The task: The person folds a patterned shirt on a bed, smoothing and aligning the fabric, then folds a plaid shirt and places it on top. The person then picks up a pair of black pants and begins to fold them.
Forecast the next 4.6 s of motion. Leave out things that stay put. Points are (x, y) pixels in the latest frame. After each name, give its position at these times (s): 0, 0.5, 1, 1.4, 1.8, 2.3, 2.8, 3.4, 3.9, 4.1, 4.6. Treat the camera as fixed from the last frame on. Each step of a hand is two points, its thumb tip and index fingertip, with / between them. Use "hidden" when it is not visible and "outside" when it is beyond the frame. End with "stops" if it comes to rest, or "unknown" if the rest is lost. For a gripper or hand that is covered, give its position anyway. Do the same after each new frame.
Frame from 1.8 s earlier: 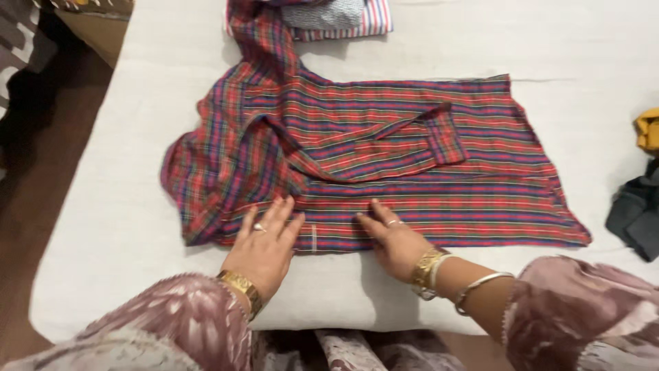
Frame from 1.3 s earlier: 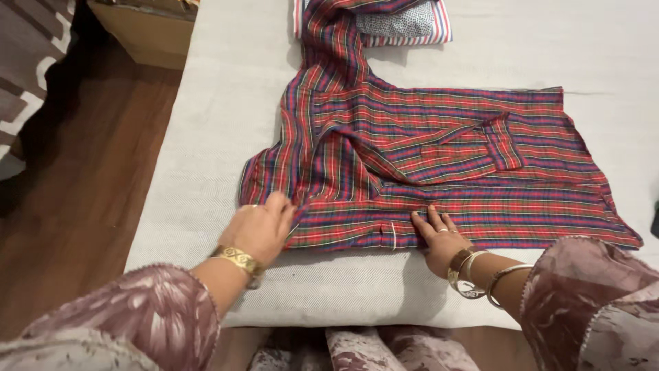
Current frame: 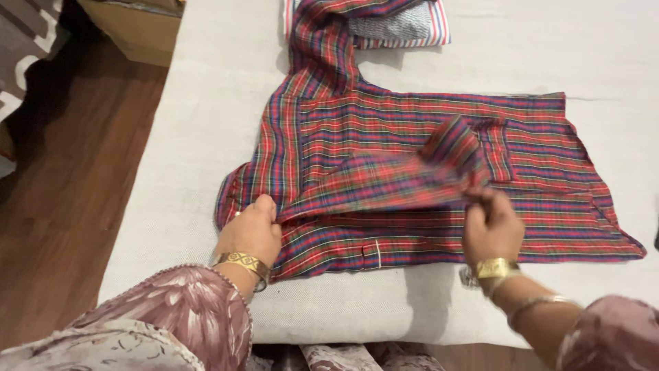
red plaid shirt: (402, 180) (398, 184) (393, 182) (385, 175) (391, 180) (398, 175) (402, 176) (400, 170) (406, 177) stops
left hand: (275, 224)/(269, 216) (282, 221)/(291, 216) (312, 234)/(326, 195) (341, 242)/(316, 205) (354, 234)/(331, 199) (363, 220)/(334, 196) (349, 217)/(329, 188) (355, 155)/(346, 157) (426, 230)/(404, 178) (412, 232)/(384, 182) (376, 168)/(369, 145)
right hand: (477, 206)/(471, 195) (489, 184)/(482, 191) (502, 231)/(496, 237) (487, 174)/(483, 182) (491, 171)/(484, 178) (582, 182)/(585, 185) (584, 224)/(604, 213) (559, 168)/(561, 168) (458, 203)/(463, 172) (500, 199)/(514, 173) (503, 150)/(498, 142)

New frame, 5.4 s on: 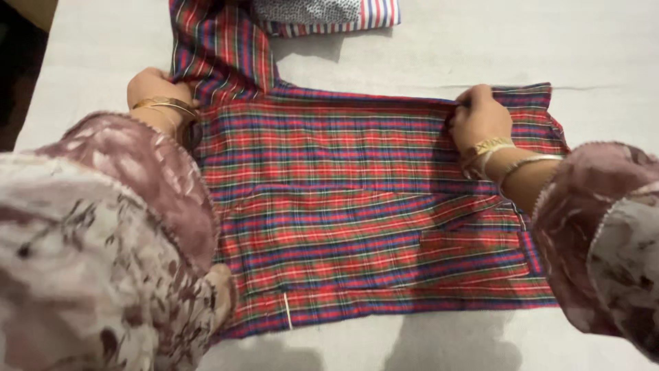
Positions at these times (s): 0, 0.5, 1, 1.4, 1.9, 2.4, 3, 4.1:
red plaid shirt: (345, 201) (343, 222) (344, 223) (358, 221) (370, 217) (369, 215) (349, 222) (356, 245)
left hand: (177, 84)/(170, 76) (164, 178)/(158, 169) (185, 224)/(164, 215) (379, 200)/(374, 165) (377, 213)/(352, 168) (372, 211)/(351, 164) (374, 217)/(351, 169) (255, 209)/(215, 182)
right hand: (461, 108)/(463, 104) (481, 181)/(490, 174) (477, 210)/(485, 201) (550, 172)/(580, 177) (458, 181)/(463, 149) (549, 156)/(574, 134) (484, 159)/(513, 138) (521, 77)/(517, 108)

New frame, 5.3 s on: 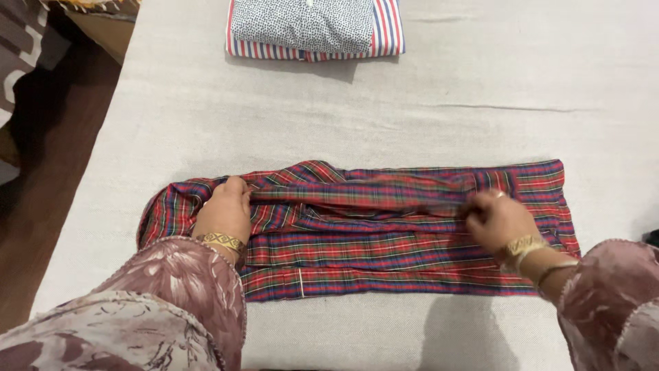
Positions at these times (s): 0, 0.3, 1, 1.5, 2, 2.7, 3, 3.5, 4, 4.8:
red plaid shirt: (355, 229) (359, 232) (369, 234) (371, 227) (361, 231) (335, 229) (351, 236) (347, 239) (349, 241) (366, 219)
left hand: (246, 193)/(243, 191) (246, 193)/(242, 191) (222, 201)/(215, 188) (220, 204)/(210, 197) (189, 209)/(174, 202) (222, 208)/(201, 166) (211, 210)/(225, 197) (265, 260)/(265, 247) (249, 232)/(262, 218) (351, 193)/(372, 176)
right hand: (473, 208)/(470, 201) (483, 192)/(467, 171) (579, 118)/(572, 119) (530, 235)/(523, 213) (487, 232)/(478, 213) (283, 266)/(281, 261) (286, 250)/(288, 244) (335, 227)/(333, 215) (347, 218)/(338, 189) (507, 201)/(488, 168)

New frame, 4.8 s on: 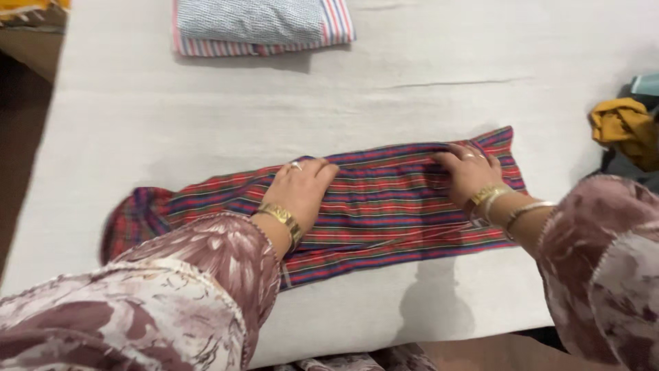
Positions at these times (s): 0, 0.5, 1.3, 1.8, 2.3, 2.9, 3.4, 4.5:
red plaid shirt: (329, 211) (352, 205) (360, 208) (339, 210) (330, 217) (320, 226) (314, 219) (326, 215)
left hand: (312, 186)/(331, 167) (344, 200)/(344, 177) (351, 204)/(332, 173) (319, 201)/(294, 171) (250, 229)/(227, 193) (150, 204)/(117, 201) (151, 162)/(141, 160) (206, 181)/(203, 164)
right hand: (457, 180)/(438, 152) (507, 159)/(502, 140) (501, 132)/(512, 133) (454, 186)/(456, 157) (409, 217)/(405, 181) (284, 218)/(274, 190) (305, 209)/(304, 180) (383, 196)/(387, 171)

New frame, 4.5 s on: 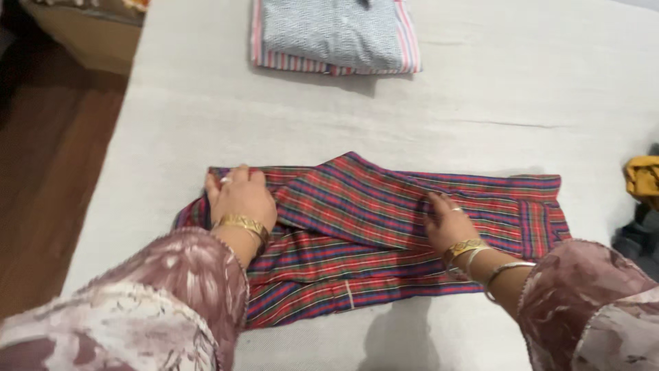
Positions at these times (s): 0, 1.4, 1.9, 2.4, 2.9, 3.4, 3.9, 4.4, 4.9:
red plaid shirt: (376, 232) (378, 223) (372, 224) (385, 226) (382, 237) (444, 235) (503, 203) (476, 222) (491, 225)
left hand: (266, 189)/(262, 172) (427, 189)/(418, 150) (428, 210)/(414, 175) (227, 213)/(169, 198) (230, 229)/(236, 224) (482, 211)/(444, 186) (624, 195)/(573, 177) (417, 198)/(399, 185) (429, 296)/(416, 257)
right hand: (429, 217)/(433, 192) (512, 162)/(530, 142) (524, 189)/(532, 168) (404, 224)/(400, 190) (295, 197)/(284, 182) (465, 169)/(412, 184) (596, 155)/(543, 162) (606, 252)/(587, 257) (589, 267)/(593, 268)

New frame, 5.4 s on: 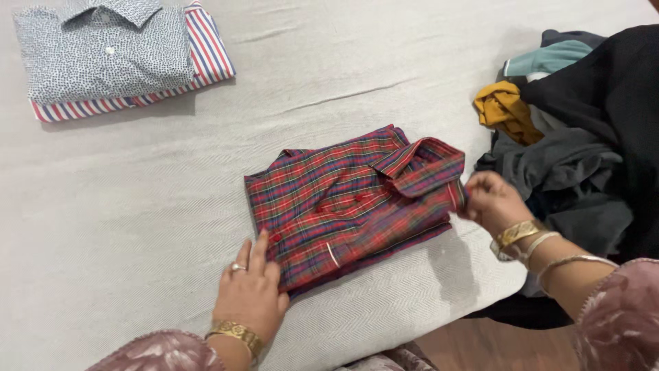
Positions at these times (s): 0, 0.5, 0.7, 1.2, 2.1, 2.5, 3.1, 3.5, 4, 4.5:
red plaid shirt: (352, 206) (356, 207) (354, 204) (351, 214) (351, 209) (364, 215) (358, 202) (363, 205) stops
left hand: (280, 293)/(267, 272) (268, 199)/(264, 188) (265, 172)/(259, 152) (279, 185)/(280, 182) (281, 172)/(271, 168) (335, 162)/(320, 149) (339, 218)/(334, 218) (332, 215)/(328, 212) (351, 164)/(325, 153) (341, 153)/(330, 162)
right hand: (463, 205)/(462, 191) (436, 152)/(435, 146) (402, 123)/(409, 115) (410, 132)/(408, 134) (399, 124)/(408, 112) (430, 227)/(443, 229) (356, 215)/(349, 202) (365, 196)/(366, 193) (395, 243)/(405, 262) (396, 223)/(387, 229)

